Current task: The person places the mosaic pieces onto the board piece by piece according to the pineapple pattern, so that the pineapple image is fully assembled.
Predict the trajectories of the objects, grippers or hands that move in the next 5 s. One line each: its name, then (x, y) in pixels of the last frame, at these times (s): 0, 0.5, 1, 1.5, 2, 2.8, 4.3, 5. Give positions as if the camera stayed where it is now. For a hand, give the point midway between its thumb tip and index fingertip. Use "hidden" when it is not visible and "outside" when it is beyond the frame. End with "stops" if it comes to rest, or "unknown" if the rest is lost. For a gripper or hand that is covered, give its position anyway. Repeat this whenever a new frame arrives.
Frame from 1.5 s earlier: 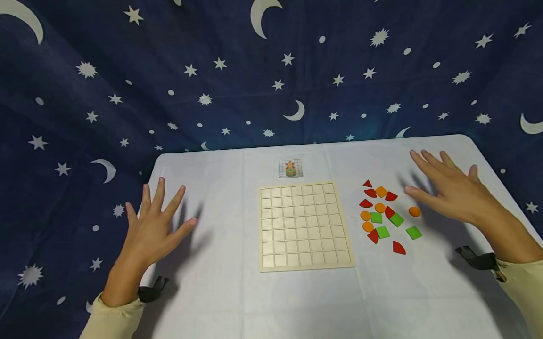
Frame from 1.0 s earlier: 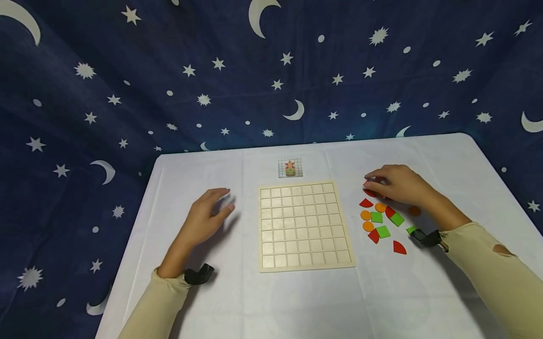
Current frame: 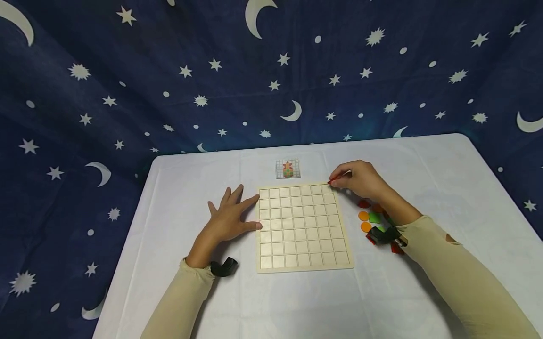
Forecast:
red triangle tile: (333, 180) (297, 195) (295, 200) stops
orange square tile: (379, 192) (379, 192) (379, 192) (379, 192) (379, 192) (379, 192) (372, 187) (315, 204)
right hand: (334, 183) (299, 196) (297, 200) (298, 202) (299, 202) (371, 181) (376, 188) (319, 203)

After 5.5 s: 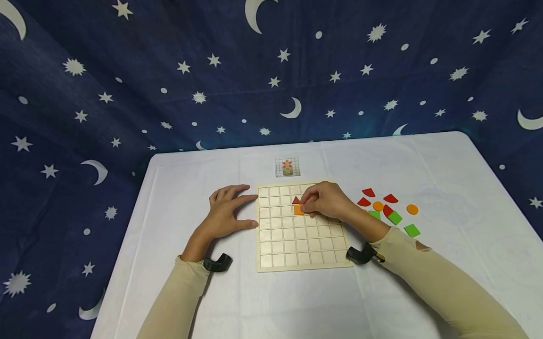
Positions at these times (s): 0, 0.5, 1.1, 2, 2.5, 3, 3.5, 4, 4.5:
red quarter-circle tile: (368, 192) (368, 192) (368, 192) (369, 191) (340, 196) (315, 207) (308, 208) stops
right hand: (302, 208) (302, 210) (321, 203) (371, 193) (339, 196) (317, 206) (310, 208) (311, 209) (329, 197)

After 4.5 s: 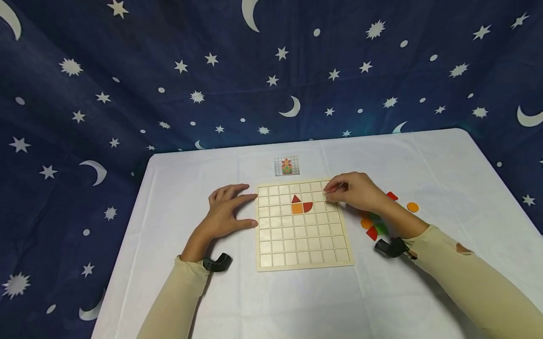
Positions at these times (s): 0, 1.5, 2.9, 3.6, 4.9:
red quarter-circle tile: (392, 196) (334, 196) (286, 208) stops
right hand: (329, 196) (335, 195) (286, 209) (287, 209) (344, 194)

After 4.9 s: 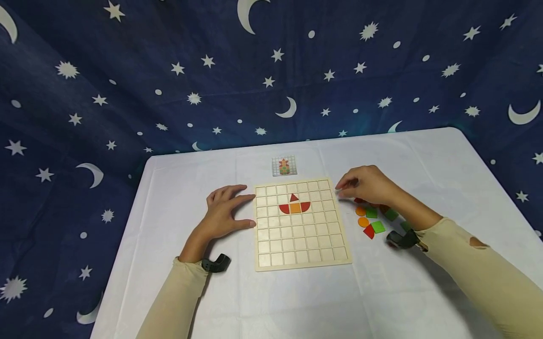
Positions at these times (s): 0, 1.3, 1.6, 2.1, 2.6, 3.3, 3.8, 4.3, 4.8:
orange round tile: hidden (375, 202) (351, 203) (307, 218) (297, 220) stops
red quarter-circle tile: (360, 201) (360, 201) (360, 201) (360, 201) (360, 201) (360, 201) (361, 199) (362, 198) (349, 196)
right hand: (340, 193) (378, 205) (353, 206) (309, 216) (299, 220) (301, 222) (344, 197) (364, 202) (348, 202)

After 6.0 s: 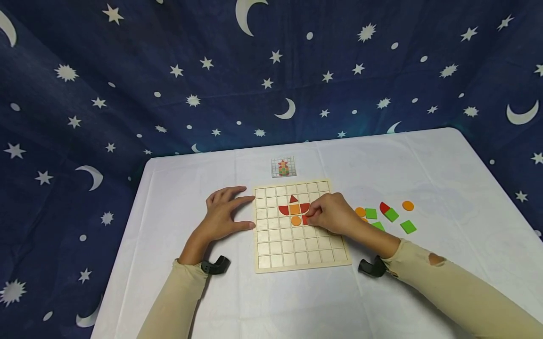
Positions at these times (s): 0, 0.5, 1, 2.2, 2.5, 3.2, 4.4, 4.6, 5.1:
red quarter-circle tile: (384, 207) (384, 207) (384, 207) (385, 209) (374, 201) (291, 218) (285, 224) stops
right hand: (309, 223) (314, 223) (322, 216) (389, 212) (375, 205) (295, 218) (289, 224) (293, 222) (342, 208)

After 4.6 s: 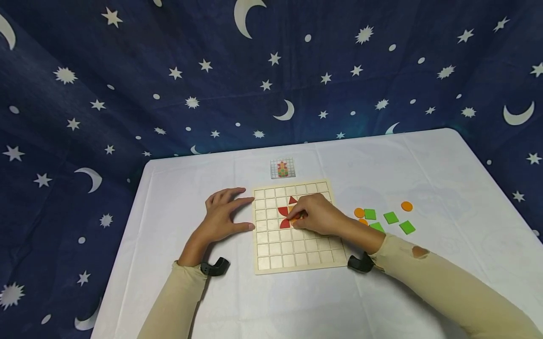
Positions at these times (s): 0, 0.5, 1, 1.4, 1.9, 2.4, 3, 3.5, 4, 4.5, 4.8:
green square tile: (370, 214) (370, 214) (370, 214) (370, 214) (360, 204) (324, 219) (301, 231) (297, 234) stops
right hand: (293, 223) (341, 208) (380, 216) (377, 217) (366, 207) (329, 218) (305, 232) (301, 233) (302, 234) (338, 213) (359, 210)

